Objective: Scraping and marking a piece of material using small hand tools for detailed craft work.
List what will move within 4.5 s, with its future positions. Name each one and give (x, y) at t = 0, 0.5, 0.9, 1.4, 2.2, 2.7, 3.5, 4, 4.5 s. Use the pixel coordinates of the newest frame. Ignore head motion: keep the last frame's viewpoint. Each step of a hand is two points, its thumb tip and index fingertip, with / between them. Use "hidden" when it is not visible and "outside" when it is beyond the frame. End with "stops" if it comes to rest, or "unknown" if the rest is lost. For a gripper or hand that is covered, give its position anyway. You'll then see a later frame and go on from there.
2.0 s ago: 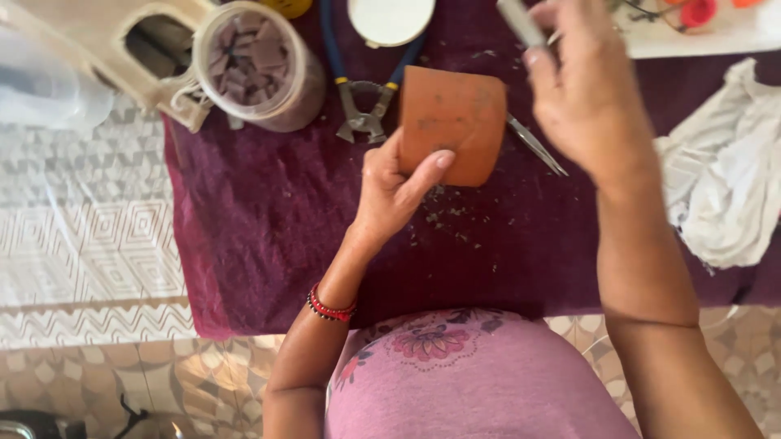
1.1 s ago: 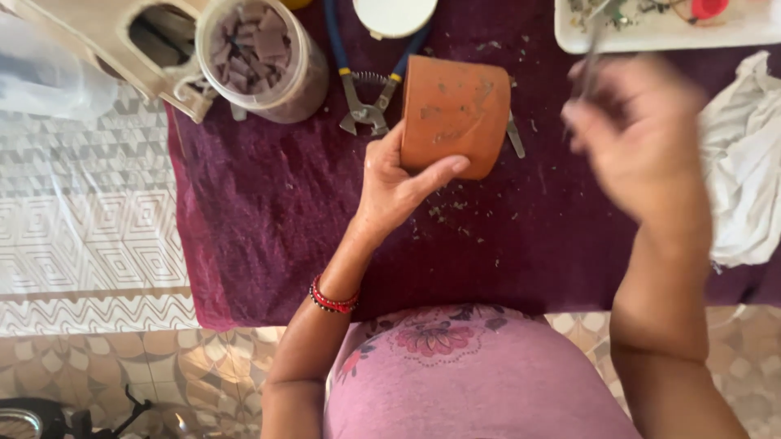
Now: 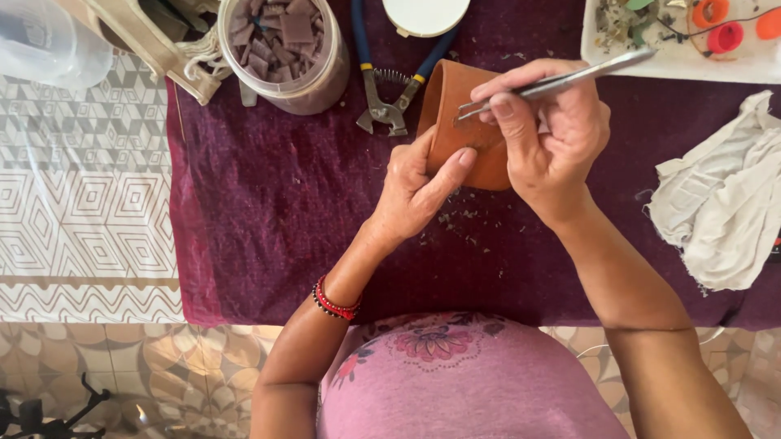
small terracotta pot: (470, 127) (468, 127) (469, 127) (470, 128) (468, 127) (470, 128) (497, 121) (496, 120) (497, 127)
white-handled craft knife: hidden hidden hidden hidden hidden hidden (531, 148) (531, 107) (532, 33)
metal tweezers: (555, 83) (546, 124) (552, 124) (569, 120) (543, 143) (554, 131) (543, 77) (543, 77) hidden
left hand: (469, 155)/(457, 162) (469, 155)/(465, 156) (468, 155)/(471, 147) (468, 155)/(470, 148) (468, 156)/(466, 157) (469, 156)/(467, 154) (466, 92)/(469, 114) (463, 114)/(477, 91) (467, 105)/(458, 131)
right hand: (499, 89)/(504, 86) (496, 117)/(507, 110) (498, 114)/(516, 112) (518, 110)/(531, 111) (488, 136)/(512, 125) (503, 117)/(520, 118) (530, 124)/(552, 86) (533, 140)/(545, 104) (533, 22)/(505, 51)

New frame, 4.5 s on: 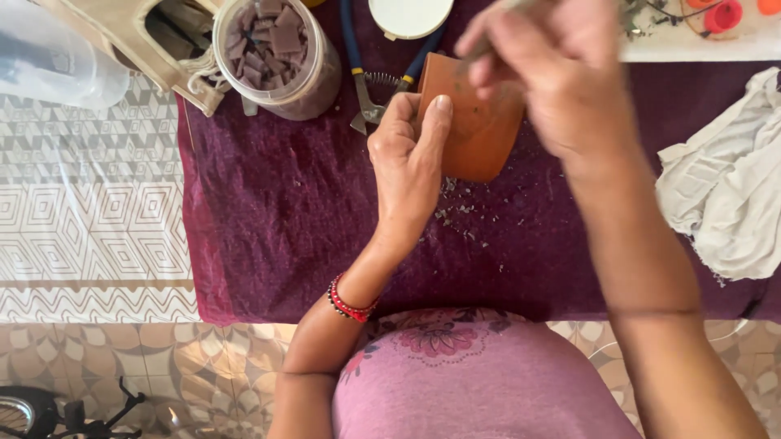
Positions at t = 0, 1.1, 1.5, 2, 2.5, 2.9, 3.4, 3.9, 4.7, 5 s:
white-handled craft knife: (498, 27) (474, 38) (471, 46) (469, 47) (470, 46) (471, 49) stops
left hand: (440, 100)/(435, 126) (433, 128)/(448, 117) (434, 126)/(447, 121) (433, 126)/(445, 119) (434, 126)/(445, 113) (435, 127)/(443, 131) (435, 127)/(441, 129) (435, 128)/(443, 127) (436, 128)/(441, 132) (436, 129)/(445, 125)
right hand: (489, 16)/(470, 46) (445, 45)/(475, 24) (442, 53)/(468, 32) (440, 50)/(463, 34) (446, 46)/(468, 26) (447, 51)/(470, 31) (449, 52)/(468, 26) (447, 50)/(471, 22) (445, 55)/(467, 26) (443, 59)/(468, 29)

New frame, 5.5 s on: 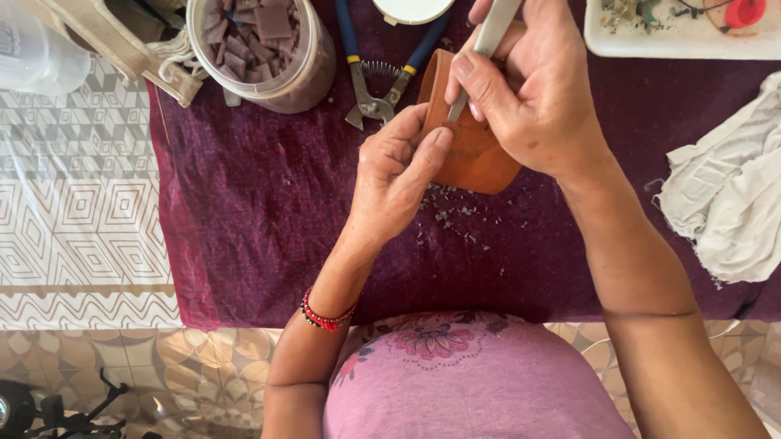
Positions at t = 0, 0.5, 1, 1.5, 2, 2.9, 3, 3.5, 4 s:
left hand: (447, 133)/(452, 134) (447, 131)/(456, 126) (446, 132)/(454, 129) (447, 132)/(448, 143) (445, 132)/(455, 125) (446, 134)/(455, 127) (447, 133)/(430, 158) (447, 133)/(447, 146) (445, 132)/(454, 133)
right hand: (458, 55)/(485, 22) (469, 46)/(500, 14) (465, 46)/(496, 13) (455, 57)/(477, 31) (466, 38)/(500, 8) (462, 45)/(492, 24) (455, 58)/(483, 35) (460, 53)/(485, 36) (467, 41)/(500, 23)

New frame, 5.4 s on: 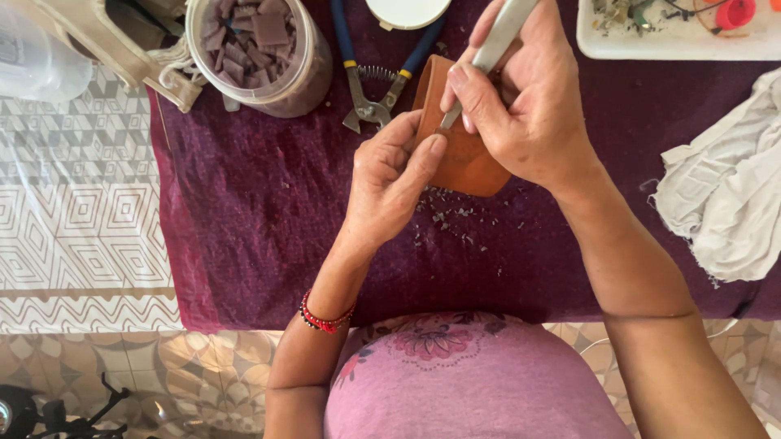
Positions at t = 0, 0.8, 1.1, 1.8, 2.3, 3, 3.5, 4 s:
small terracotta pot: (464, 134) (465, 136) (464, 135) (461, 135) (462, 135) (466, 139) (467, 151) (472, 153)
white-handled craft knife: (487, 59) (490, 56) (487, 58) (479, 62) (487, 53) (515, 37) (509, 55) (558, 52)
left hand: (441, 140)/(452, 128) (442, 139)/(449, 141) (445, 142)/(450, 139) (450, 156)/(452, 125) (449, 155)/(454, 125) (443, 121)/(436, 142) (442, 138)/(418, 160) (449, 112)/(417, 163)
right hand: (451, 62)/(479, 45) (457, 57)/(484, 41) (450, 62)/(474, 44) (439, 81)/(461, 59) (444, 67)/(475, 44) (477, 40)/(496, 18) (464, 58)/(495, 42) (521, 37)/(557, 37)

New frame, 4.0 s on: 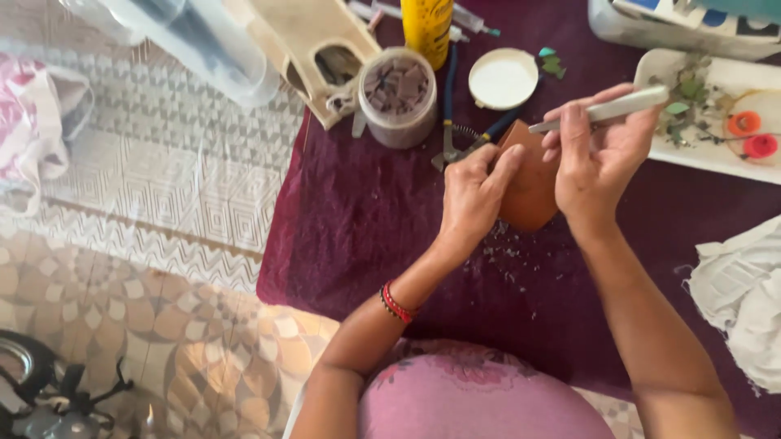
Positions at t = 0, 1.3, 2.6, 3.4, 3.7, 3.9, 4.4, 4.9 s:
white-handled craft knife: (598, 112) (585, 115) (581, 114) (565, 121) (568, 117) (570, 108) (569, 108) (559, 111)
left hand: (517, 149)/(485, 182) (510, 172)/(519, 168) (510, 168)/(522, 165) (507, 150)/(509, 169) (501, 163)/(507, 164) (511, 161)/(523, 155) (519, 191)/(527, 175) (510, 187)/(516, 182)
right hand: (575, 99)/(598, 104) (561, 106)/(576, 110) (564, 105)/(571, 105) (541, 114)/(556, 112) (544, 113)/(558, 106) (547, 102)/(559, 95) (549, 109)/(569, 94) (537, 113)/(558, 100)

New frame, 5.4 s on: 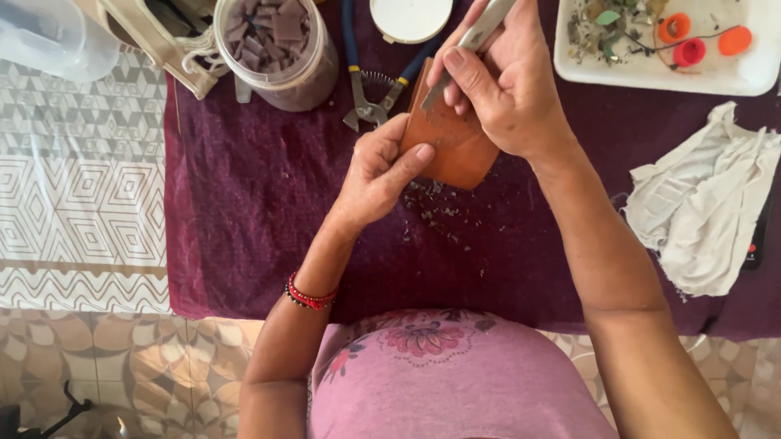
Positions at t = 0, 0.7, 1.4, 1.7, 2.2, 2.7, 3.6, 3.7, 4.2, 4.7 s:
right hand: (444, 46)/(467, 16) (445, 57)/(463, 37) (447, 51)/(470, 30) (456, 42)/(472, 27) (443, 61)/(461, 41) (450, 54)/(465, 39) (456, 42)/(472, 26) (458, 40)/(475, 27) (458, 42)/(471, 30) (451, 51)/(465, 38)

